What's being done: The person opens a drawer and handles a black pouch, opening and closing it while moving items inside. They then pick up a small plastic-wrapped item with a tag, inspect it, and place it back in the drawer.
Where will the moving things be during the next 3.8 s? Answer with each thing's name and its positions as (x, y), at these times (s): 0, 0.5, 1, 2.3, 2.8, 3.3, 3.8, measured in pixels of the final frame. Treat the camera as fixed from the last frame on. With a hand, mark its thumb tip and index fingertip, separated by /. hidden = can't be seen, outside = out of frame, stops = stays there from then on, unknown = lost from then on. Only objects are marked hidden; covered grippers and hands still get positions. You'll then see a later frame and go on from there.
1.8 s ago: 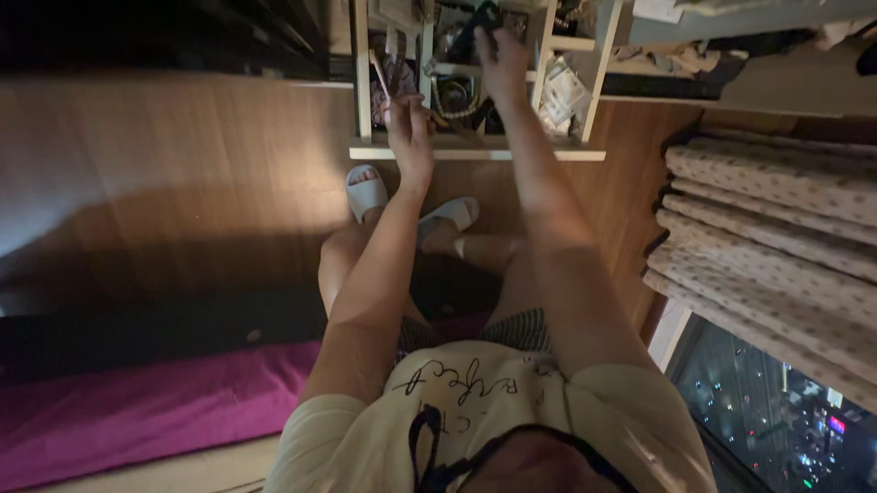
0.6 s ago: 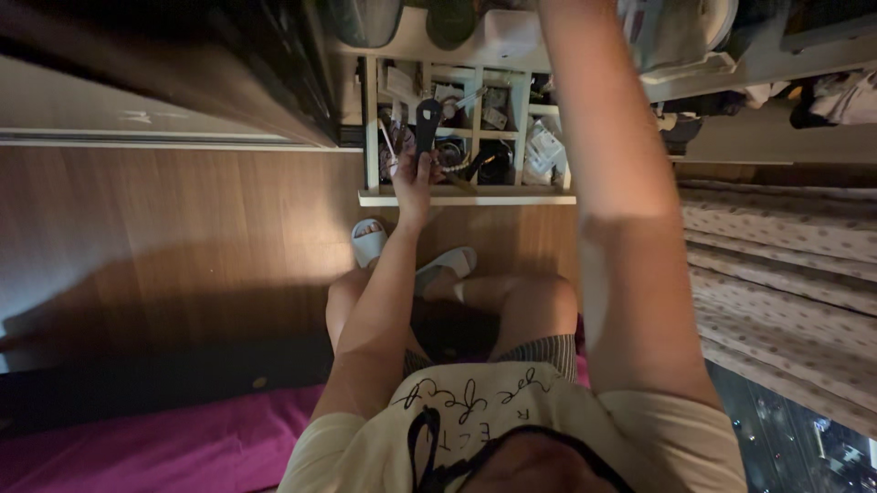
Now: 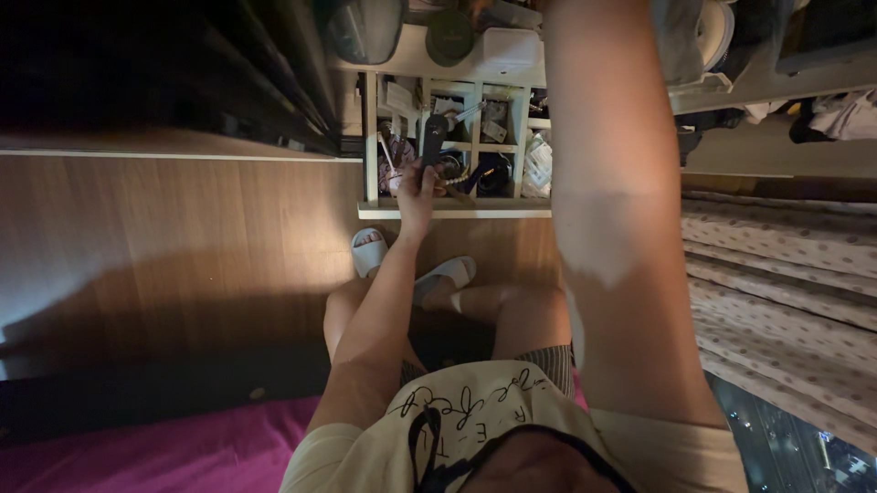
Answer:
black fabric cap with gray lining: hidden hidden (503, 224) (485, 219) (479, 207) (486, 207) (509, 201)
left hand: (429, 168)/(429, 158) (437, 170)/(445, 161) (472, 210)/(471, 201) (468, 235)/(477, 230) (449, 193)/(438, 173) (465, 202)/(466, 189) (475, 221)/(479, 193)
right hand: outside (690, 79)/(721, 50) (569, 194)/(566, 184) (488, 212)/(486, 193) (531, 191)/(535, 184) (476, 214)/(494, 187) (487, 210)/(499, 194)

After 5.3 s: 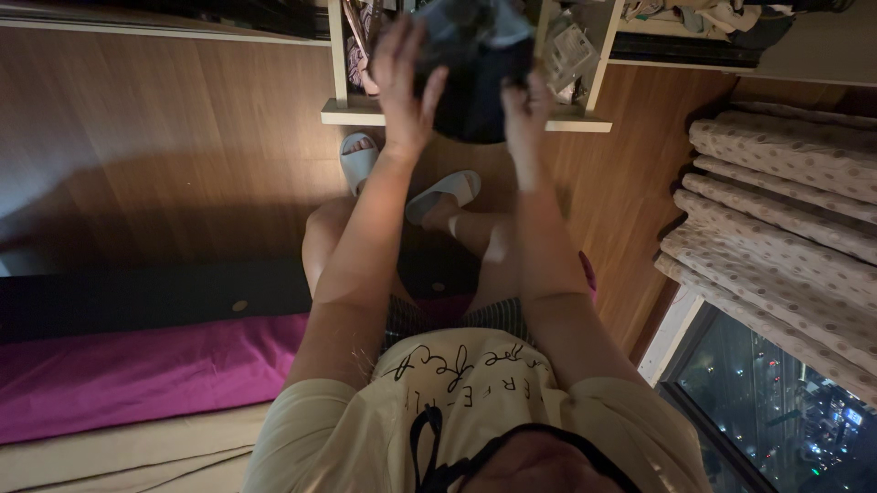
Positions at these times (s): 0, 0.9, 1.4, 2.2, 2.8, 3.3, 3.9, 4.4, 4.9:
black strap with metal clip: hidden hidden (562, 61) (557, 74) (472, 119) (535, 111) (546, 115) (536, 119) (537, 118)
black fabric cap with gray lining: (473, 71) (479, 86) (477, 88) (479, 89) (485, 84) (489, 76) (503, 63) stops
left hand: (442, 68)/(416, 30) (447, 87)/(447, 61) (447, 74)/(452, 79) (443, 75)/(447, 65) (454, 80)/(457, 51) (436, 90)/(398, 64) (428, 64)/(424, 51) (424, 90)/(432, 69) (437, 75)/(416, 49)
right hand: (503, 83)/(506, 66) (490, 81)/(495, 54) (558, 65)/(606, 31) (570, 68)/(608, 39) (468, 124)/(473, 114) (553, 70)/(556, 59) (583, 69)/(583, 57) (569, 70)/(566, 60) (567, 70)/(563, 61)

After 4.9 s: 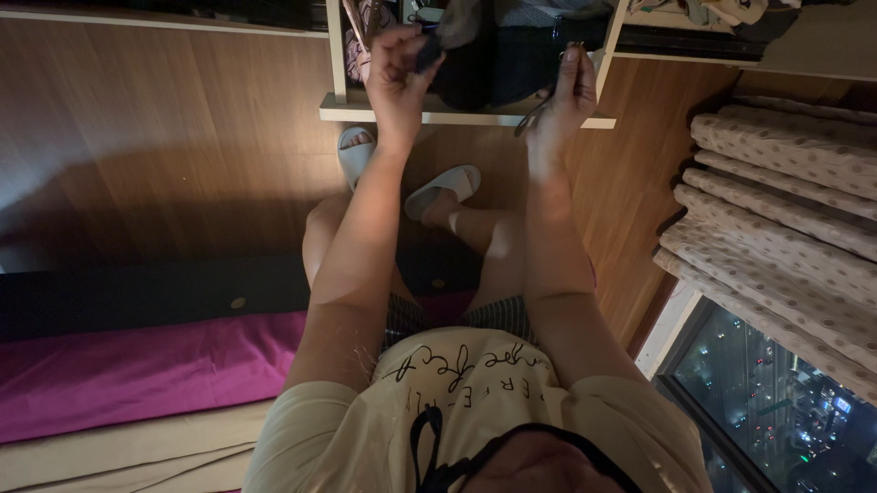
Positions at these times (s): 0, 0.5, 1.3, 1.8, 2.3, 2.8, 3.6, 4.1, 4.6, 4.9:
black strap with metal clip: (540, 108) (540, 109) (527, 106) (512, 107) (519, 114) (468, 121) (502, 106) (514, 108) (509, 104) (507, 104)
black fabric cap with gray lining: (504, 48) (497, 47) (487, 47) (459, 44) (473, 45) (453, 44) (460, 50) stops
left hand: (437, 64)/(415, 36) (412, 47)/(419, 31) (426, 52)/(392, 21) (455, 68)/(454, 58) (455, 65)/(455, 39) (466, 89)/(452, 68) (433, 55)/(428, 31) (391, 45)/(397, 15) (395, 46)/(393, 19) (407, 51)/(383, 19)
right hand: (572, 58)/(568, 48) (576, 57)/(572, 44) (551, 65)/(541, 60) (510, 76)/(511, 71) (552, 64)/(544, 58) (469, 97)/(469, 89) (525, 69)/(526, 48) (531, 65)/(534, 46) (539, 65)/(547, 33) (538, 66)/(547, 33)

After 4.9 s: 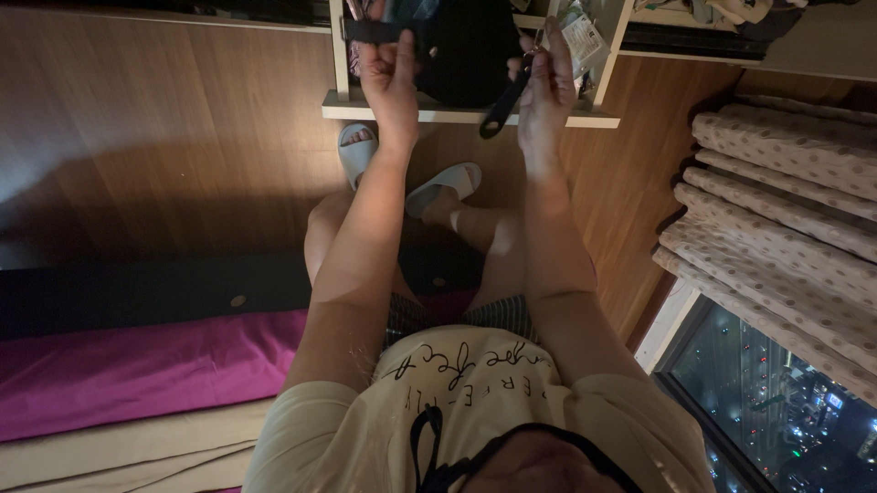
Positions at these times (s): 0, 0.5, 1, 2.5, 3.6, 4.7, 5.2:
black strap with metal clip: (508, 99) (499, 106) (491, 111) (563, 97) (591, 133) hidden (592, 104)
black fabric cap with gray lining: (463, 49) (462, 49) (458, 46) (495, 54) (531, 68) (514, 82) (505, 75)
left hand: (408, 44)/(384, 11) (419, 41)/(392, 4) (438, 49)/(425, 18) (394, 53)/(374, 27) (431, 41)/(405, 18) (394, 36)/(382, 18) (420, 36)/(403, 13)
right hand: (540, 60)/(551, 28) (535, 63)/(530, 41) (510, 72)/(511, 51) (631, 70)/(630, 43) (694, 83)/(697, 64) (679, 69)/(674, 47) (664, 72)/(669, 51)

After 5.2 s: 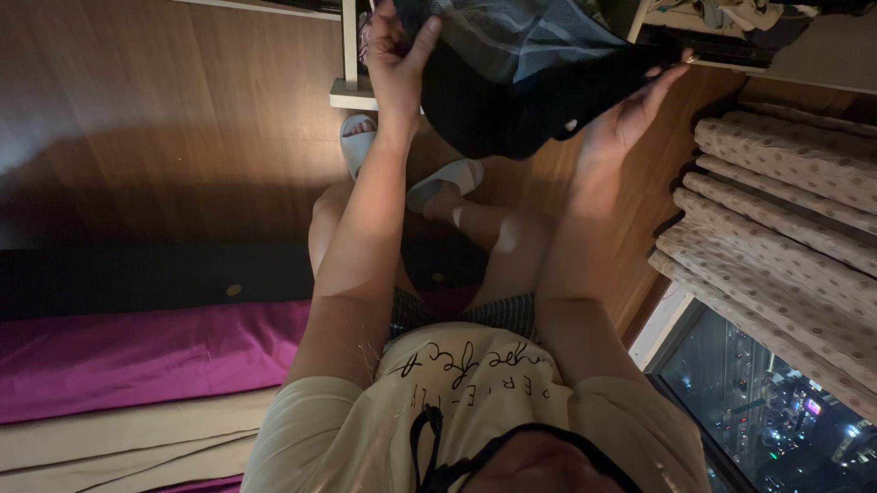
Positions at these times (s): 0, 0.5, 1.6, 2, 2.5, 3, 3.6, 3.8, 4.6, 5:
black strap with metal clip: (603, 107) (577, 98) hidden hidden hidden hidden hidden hidden hidden hidden
black fabric cap with gray lining: (518, 74) (481, 73) (505, 51) (503, 51) (496, 48) (482, 72) (474, 64) (475, 65) (473, 73) (474, 78)
left hand: (433, 29)/(417, 5) (412, 21)/(411, 11) (503, 101)/(514, 82) (473, 55)/outside (451, 41)/(440, 4) (485, 61)/(449, 2) (471, 47)/(459, 29) (469, 38)/(461, 12) (477, 48)/(480, 32) (471, 47)/(464, 11)
right hand: (678, 78)/(685, 57) (638, 68)/(638, 49) (514, 90)/(514, 82) (541, 94)/(545, 83) (538, 94)/(539, 84) (503, 109)/(508, 101) (496, 98)/(499, 90) (495, 95)/(498, 88) (493, 92)/(498, 80) (514, 81)/(517, 73)

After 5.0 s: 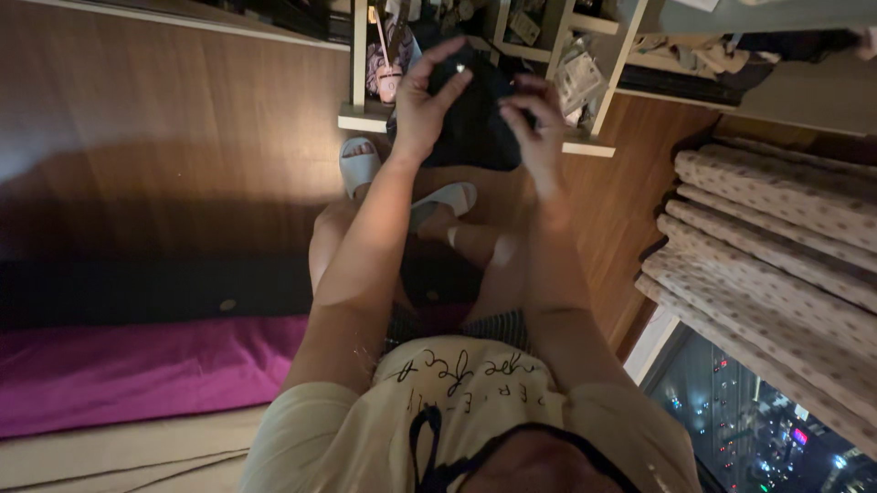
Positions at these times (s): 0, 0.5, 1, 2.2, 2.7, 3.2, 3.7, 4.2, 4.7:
black strap with metal clip: hidden hidden hidden (548, 125) (527, 135) (516, 158) (513, 138) (511, 120) (517, 161)
black fabric cap with gray lining: (469, 107) (462, 120) (466, 121) (475, 132) (473, 131) (462, 134) (434, 133) (457, 133) (457, 141)
left hand: (467, 79)/(460, 47) (466, 88)/(450, 39) (459, 84)/(435, 61) (464, 89)/(461, 62) (476, 97)/(476, 83) (488, 110)/(489, 95) (499, 136)/(503, 125) (470, 87)/(452, 53) (497, 135)/(492, 121)
right hand: (504, 111)/(508, 103) (496, 121)/(499, 114) (496, 120)/(499, 111) (572, 103)/(576, 83) (541, 109)/(538, 93) (524, 110)/(519, 102) (500, 120)/(501, 111) (492, 114)/(499, 112) (510, 111)/(502, 107)

